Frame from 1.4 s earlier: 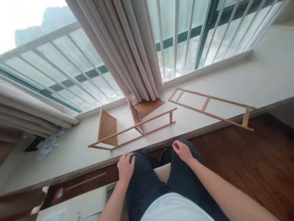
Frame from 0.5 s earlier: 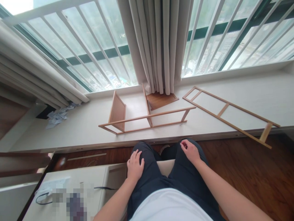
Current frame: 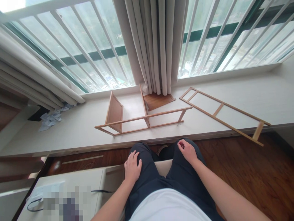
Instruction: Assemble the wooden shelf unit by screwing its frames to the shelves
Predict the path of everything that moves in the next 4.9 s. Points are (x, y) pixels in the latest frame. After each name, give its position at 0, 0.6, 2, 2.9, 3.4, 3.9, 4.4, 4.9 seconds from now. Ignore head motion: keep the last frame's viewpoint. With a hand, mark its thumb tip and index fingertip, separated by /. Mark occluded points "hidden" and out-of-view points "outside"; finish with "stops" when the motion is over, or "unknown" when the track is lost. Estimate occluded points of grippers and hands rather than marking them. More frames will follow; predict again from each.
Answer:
small metal hex key: hidden hidden (179, 141) (171, 140) (167, 139) hidden hidden hidden
left hand: (139, 159)/(139, 153) (139, 159)/(139, 153) (176, 124)/(177, 124) (148, 139)/(146, 142) (145, 135)/(147, 136) (148, 127)/(145, 127) (150, 123)/(148, 126) (149, 122)/(148, 126)
right hand: (179, 144)/(179, 145) (179, 144)/(179, 145) (180, 141)/(179, 143) (178, 143)/(178, 145) (168, 141)/(168, 142) (152, 131)/(152, 134) stops

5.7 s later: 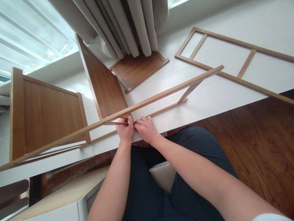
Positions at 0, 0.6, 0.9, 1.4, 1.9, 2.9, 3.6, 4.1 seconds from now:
partly assembled wooden shelf unit: (115, 115) (115, 116) (116, 118) (123, 139) (123, 140) (117, 148) stops
left hand: (129, 116)/(129, 122) (129, 117)/(130, 122) (130, 119)/(131, 123) (135, 130)/(137, 133) (137, 134)/(135, 138) (155, 164)/(150, 147) (154, 166)/(151, 149) (154, 167)/(155, 168)
right hand: (135, 127)/(136, 129) (134, 123)/(136, 122) (135, 124)/(136, 122) (140, 137)/(140, 133) (141, 139)/(142, 135) (159, 168)/(149, 163) (159, 165)/(159, 167) (159, 173)/(158, 173)

